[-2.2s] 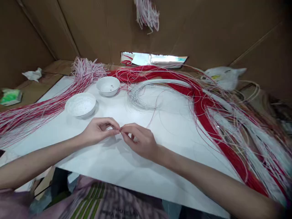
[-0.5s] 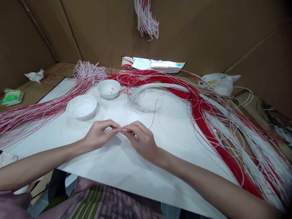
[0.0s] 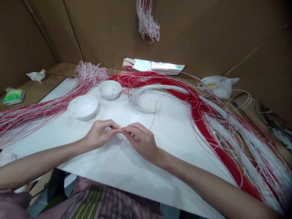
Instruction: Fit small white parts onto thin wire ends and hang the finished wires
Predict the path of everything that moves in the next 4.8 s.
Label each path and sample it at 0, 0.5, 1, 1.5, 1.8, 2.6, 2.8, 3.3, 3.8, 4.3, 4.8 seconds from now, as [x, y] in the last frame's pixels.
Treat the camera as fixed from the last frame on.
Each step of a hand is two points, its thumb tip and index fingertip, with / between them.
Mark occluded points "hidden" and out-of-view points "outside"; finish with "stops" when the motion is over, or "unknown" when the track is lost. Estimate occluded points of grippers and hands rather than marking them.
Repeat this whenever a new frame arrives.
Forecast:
thin red and white wire: [152, 125] [123, 125] [123, 126] [124, 123] [124, 123] [151, 124] stops
left hand: [122, 130]/[121, 131] [116, 122]/[115, 122] [117, 124]/[116, 125] [114, 120]/[114, 121] [114, 120]/[113, 122] [120, 128]/[120, 129] [120, 129]/[121, 124] [119, 127]/[120, 126] [121, 127]/[121, 126] stops
right hand: [125, 132]/[122, 131] [130, 129]/[128, 130] [131, 128]/[127, 129] [135, 127]/[131, 127] [135, 127]/[132, 126] [124, 131]/[123, 131] [127, 128]/[125, 131] [127, 128]/[125, 130] [127, 131]/[126, 132] stops

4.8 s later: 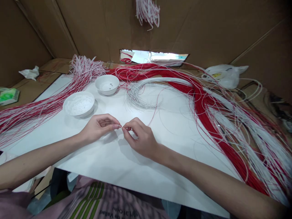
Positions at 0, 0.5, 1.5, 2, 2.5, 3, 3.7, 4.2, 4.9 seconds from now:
thin red and white wire: [151, 122] [151, 122] [151, 121] [151, 122] [151, 121] [150, 121] [150, 119] [120, 118] [150, 117]
left hand: [119, 126]/[119, 124] [119, 127]/[119, 126] [119, 128]/[120, 124] [119, 128]/[120, 124] [119, 129]/[119, 127] [118, 131]/[121, 131] [116, 129]/[121, 129] [111, 118]/[112, 118] [119, 124]/[124, 119]
right hand: [126, 129]/[125, 131] [126, 129]/[125, 131] [125, 130]/[124, 130] [125, 129]/[124, 130] [125, 129]/[122, 131] [123, 130]/[122, 130] [122, 130]/[121, 128] [135, 125]/[128, 120] [125, 126]/[122, 126]

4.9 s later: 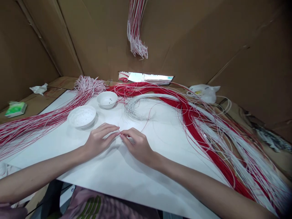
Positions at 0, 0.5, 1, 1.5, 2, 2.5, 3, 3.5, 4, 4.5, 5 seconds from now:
thin red and white wire: [144, 127] [142, 128] [125, 129] [126, 128] [127, 130] [130, 132] [130, 134] [130, 136] stops
left hand: [117, 134]/[121, 129] [116, 134]/[120, 129] [115, 128]/[115, 126] [114, 126]/[114, 125] [115, 126]/[114, 127] [118, 133]/[120, 125] [120, 134]/[122, 136] [119, 136]/[122, 137] [118, 138]/[119, 140] [116, 138]/[116, 140] [120, 138]/[122, 139]
right hand: [123, 135]/[120, 136] [123, 139]/[115, 135] [136, 128]/[135, 128] [138, 125]/[137, 126] [140, 132]/[139, 131] [142, 131]/[141, 133] [141, 134]/[139, 136] [141, 134]/[140, 138] stops

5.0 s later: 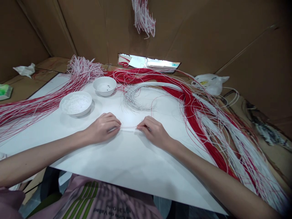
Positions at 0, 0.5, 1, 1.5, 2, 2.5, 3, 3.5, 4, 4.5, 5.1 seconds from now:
thin red and white wire: [129, 127] [130, 128] [130, 128] [129, 129] [130, 129] [131, 131] [131, 131] [133, 133] [132, 127] [131, 131] [133, 123]
left hand: [119, 128]/[120, 129] [121, 129]/[122, 129] [123, 129]/[124, 129] [120, 130]/[122, 130] [124, 131]/[125, 132] [126, 131]/[127, 132] [127, 131]/[129, 132] [131, 133]/[132, 133] [125, 128]/[127, 128] [126, 132]/[130, 131] [121, 125]/[122, 125]
right hand: [139, 125]/[140, 130] [139, 126]/[139, 130] [138, 127]/[138, 131] [138, 127]/[138, 131] [137, 129]/[137, 131] [137, 130]/[136, 132] [135, 131]/[138, 133] [135, 132]/[140, 134] [138, 128]/[139, 129] [134, 133]/[132, 135] [145, 124]/[145, 128]

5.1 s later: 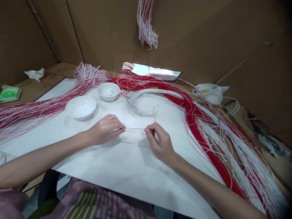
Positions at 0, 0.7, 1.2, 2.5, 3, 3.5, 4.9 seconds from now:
thin red and white wire: [135, 129] [134, 131] [135, 136] [134, 138] [134, 137] [133, 133] [134, 131]
left hand: [124, 130]/[125, 130] [130, 135]/[132, 129] [132, 137]/[134, 138] [131, 139]/[132, 141] [129, 139]/[129, 140] [126, 135]/[124, 138] [125, 133]/[124, 135]
right hand: [147, 130]/[147, 135] [143, 133]/[140, 134] [141, 138]/[138, 137] [142, 139]/[135, 140] [142, 138]/[137, 138] [147, 133]/[142, 135] [149, 132]/[143, 135]

